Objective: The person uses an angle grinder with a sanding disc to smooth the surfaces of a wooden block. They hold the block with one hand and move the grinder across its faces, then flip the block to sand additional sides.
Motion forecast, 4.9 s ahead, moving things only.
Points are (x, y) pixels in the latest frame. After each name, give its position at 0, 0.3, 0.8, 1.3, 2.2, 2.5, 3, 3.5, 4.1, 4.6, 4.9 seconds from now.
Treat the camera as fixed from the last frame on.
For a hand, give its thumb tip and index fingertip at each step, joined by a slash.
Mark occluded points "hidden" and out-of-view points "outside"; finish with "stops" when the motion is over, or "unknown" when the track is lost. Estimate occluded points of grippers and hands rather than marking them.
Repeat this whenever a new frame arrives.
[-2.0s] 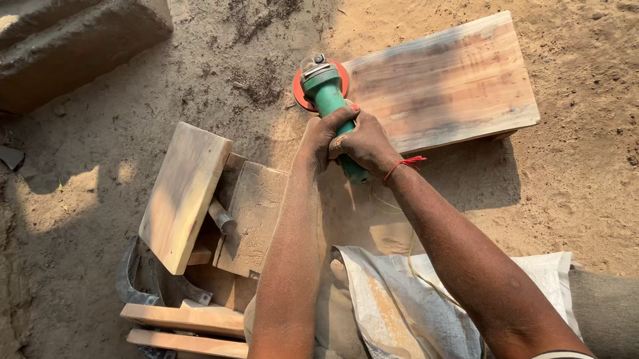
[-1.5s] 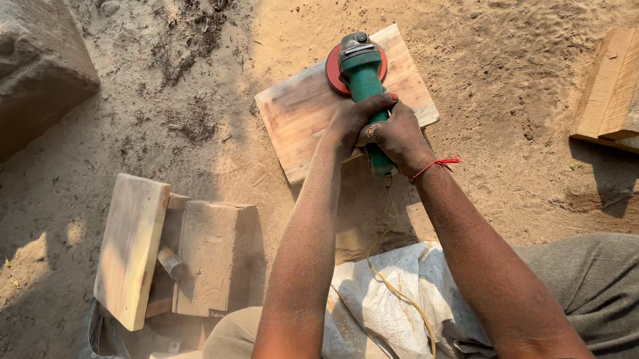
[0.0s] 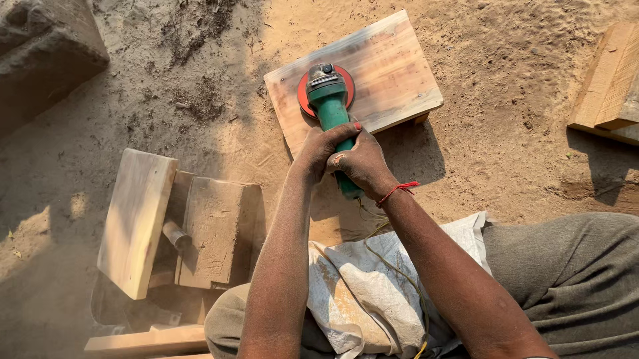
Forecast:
green angle grinder with orange sanding disc: (332, 116) (395, 95) (347, 120) (296, 150) (405, 109) (379, 123) (308, 150) (327, 170) (464, 129) (360, 163) (333, 134)
left hand: (353, 126)/(353, 131) (416, 107)/(413, 113) (370, 131)/(369, 134) (315, 159)/(317, 164) (428, 123)/(422, 130) (402, 139)/(397, 147) (331, 158)/(331, 168) (352, 180)/(356, 188) (495, 149)/(476, 156) (389, 167)/(390, 173) (360, 133)/(369, 141)
right hand: (330, 166)/(336, 137) (383, 144)/(390, 121) (343, 171)/(344, 140) (300, 194)/(302, 170) (389, 161)/(394, 143) (368, 175)/(371, 154) (307, 199)/(311, 170) (333, 224)/(335, 179) (447, 184)/(454, 162) (375, 212)/(371, 184) (347, 180)/(346, 156)

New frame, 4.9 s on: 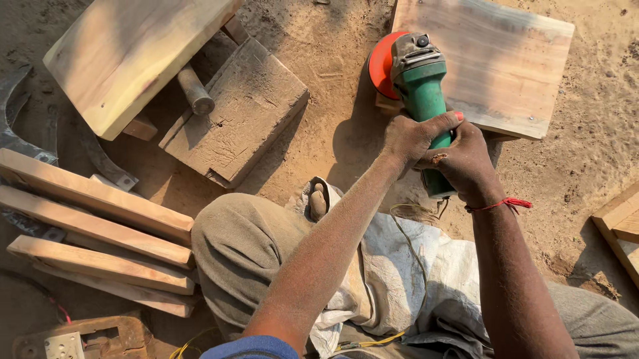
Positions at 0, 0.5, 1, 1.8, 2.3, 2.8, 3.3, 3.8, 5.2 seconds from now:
green angle grinder with orange sanding disc: (425, 102) (451, 27) (540, 56) (566, 140) (508, 174) (395, 133) (497, 125) outside outside
low wooden stool with pinkish plank top: (479, 65) (479, 65) (479, 65) (479, 65) (479, 65) (479, 65) (479, 65) (474, 66) (493, 137)
left hand: (456, 120)/(441, 130) (480, 37)/(460, 62) (562, 73)/(537, 92) (588, 164)/(543, 166) (518, 202)/(484, 193) (409, 156)/(400, 157) (500, 169)/(482, 157) (427, 61)/(411, 14) (411, 146)/(385, 70)
right hand: (413, 155)/(423, 132) (434, 79)/(443, 52) (511, 102)/(515, 92) (542, 182)/(543, 163) (473, 213)/(481, 196) (366, 183)/(384, 147) (463, 194)/(477, 142) (592, 205)/(603, 193) (625, 219)/outside

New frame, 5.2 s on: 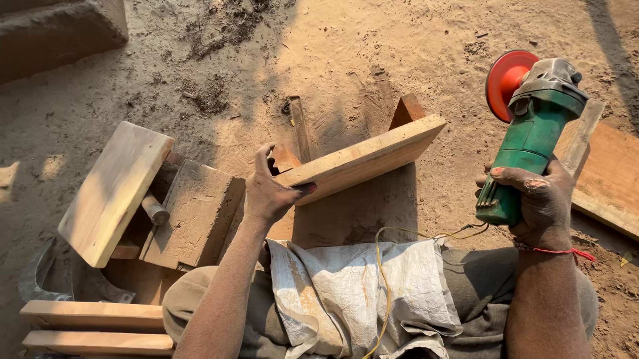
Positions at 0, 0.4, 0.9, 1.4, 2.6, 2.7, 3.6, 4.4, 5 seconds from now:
green angle grinder with orange sanding disc: (529, 138) (508, 134) (410, 182) (354, 191) (425, 152) (445, 144) (409, 165) (439, 160) (358, 188)
low wooden stool with pinkish plank top: (357, 155) (357, 148) (362, 144) (371, 137) (362, 154) (364, 152) (352, 159) (357, 156) (371, 141)
left hand: (317, 185)/(274, 142) (311, 193)/(284, 169) (323, 183)/(299, 162) (323, 187)/(305, 165) (317, 193)/(295, 168) (317, 193)/(298, 172) (316, 193)/(294, 172) (315, 190)/(292, 167) (318, 183)/(301, 155)
right hand: (498, 170)/(513, 148) (485, 183)/(499, 149) (416, 239)/(414, 188) (368, 247)/(363, 188) (424, 206)/(429, 153) (440, 196)/(446, 147) (416, 224)/(417, 161) (439, 214)/(442, 164) (365, 243)/(359, 182)

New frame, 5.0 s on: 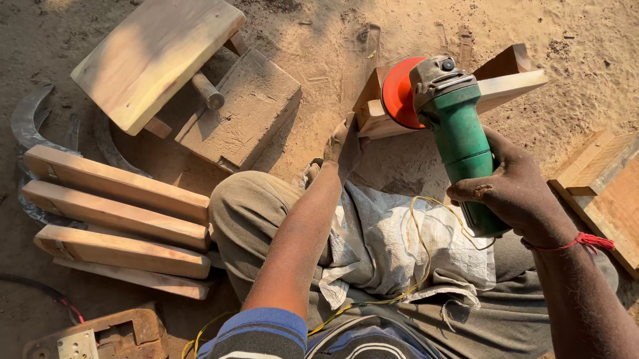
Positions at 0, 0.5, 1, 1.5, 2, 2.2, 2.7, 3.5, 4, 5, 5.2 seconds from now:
green angle grinder with orange sanding disc: (458, 138) (439, 143) (465, 143) (448, 124) (446, 128) (447, 146) (520, 130) (505, 146) (421, 121) (497, 109) (507, 105)
low wooden stool with pinkish plank top: (449, 102) (449, 102) (451, 101) (449, 102) (447, 102) (446, 107) (417, 114) (427, 112) (441, 85) (398, 90) (394, 90)
left hand: (366, 127)/(362, 92) (374, 127)/(361, 92) (374, 130)/(362, 96) (372, 128)/(363, 93) (375, 130)/(362, 96) (367, 132)/(357, 100) (360, 137)/(347, 106) (368, 134)/(351, 104) (369, 127)/(362, 94) (350, 131)/(337, 101) (346, 133)/(332, 103)
right hand: (451, 191)/(454, 133) (447, 197)/(444, 132) (473, 200)/(470, 139) (454, 181)/(451, 122) (454, 182)/(453, 126) (450, 197)/(451, 132) (510, 183)/(523, 129) (491, 202)/(501, 144) (421, 181)/(428, 112) (479, 161)/(495, 108) (487, 156)/(504, 107)

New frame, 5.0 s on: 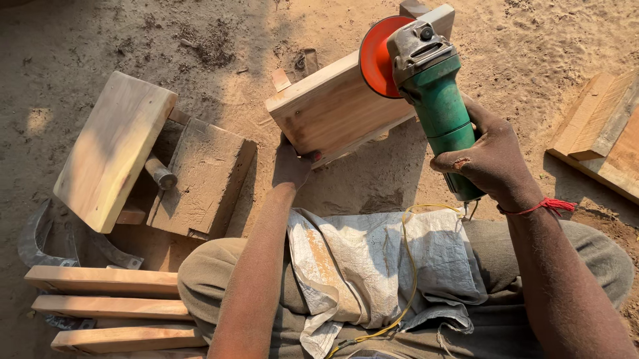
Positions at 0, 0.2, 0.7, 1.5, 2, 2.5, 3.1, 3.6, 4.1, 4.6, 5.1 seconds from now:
green angle grinder with orange sanding disc: (438, 104) (449, 95) (511, 77) (513, 108) (475, 77) (462, 94) (465, 150) (541, 127) (497, 131) (498, 102) (500, 61)
low wooden stool with pinkish plank top: (354, 100) (350, 101) (356, 98) (384, 102) (359, 90) (348, 81) (343, 78) (349, 83) (338, 44) (308, 72) (335, 54)
left hand: (319, 155)/(298, 129) (316, 158)/(295, 133) (314, 159)/(294, 136) (367, 136)/(330, 94) (350, 90)/(321, 61) (345, 80)/(313, 49) (337, 75)/(308, 45) (378, 60)/(334, 40) (326, 72)/(297, 55) (311, 98)/(288, 85) (312, 103)/(293, 79)
right hand: (434, 164)/(438, 101) (443, 156)/(449, 97) (502, 128)/(501, 85) (510, 147)/(500, 113) (464, 116)/(466, 80) (449, 130)/(450, 114) (452, 178)/(456, 164) (509, 160)/(511, 146) (476, 125)/(467, 126) unknown

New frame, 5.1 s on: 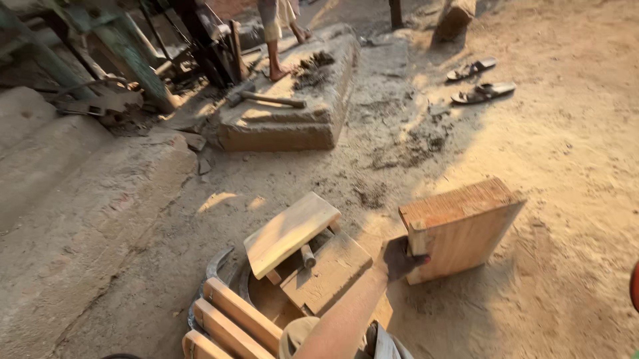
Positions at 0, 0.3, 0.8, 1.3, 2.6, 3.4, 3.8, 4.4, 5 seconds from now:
green angle grinder with orange sanding disc: (635, 287) outside outside (626, 268) (496, 254) (588, 232) (518, 265) (570, 244) (559, 244)
low wooden stool with pinkish plank top: (461, 231) (449, 228) (473, 244) (479, 242) (457, 252) (468, 244) (449, 257) (458, 250) (449, 241)
left hand: (432, 259)/(422, 238) (425, 270)/(418, 253) (446, 289)/(440, 274) (454, 291)/(446, 278) (448, 284)/(442, 276) (450, 288)/(437, 276) (444, 288)/(440, 284) (443, 288)/(439, 279) (433, 283)/(428, 276)
right hand: (597, 329)/(601, 319) outside outside (616, 325)/(635, 272) (503, 313)/(511, 250) (591, 288)/(605, 236) (523, 330)/(538, 261) (572, 303)/(588, 241) (545, 290)/(564, 242)

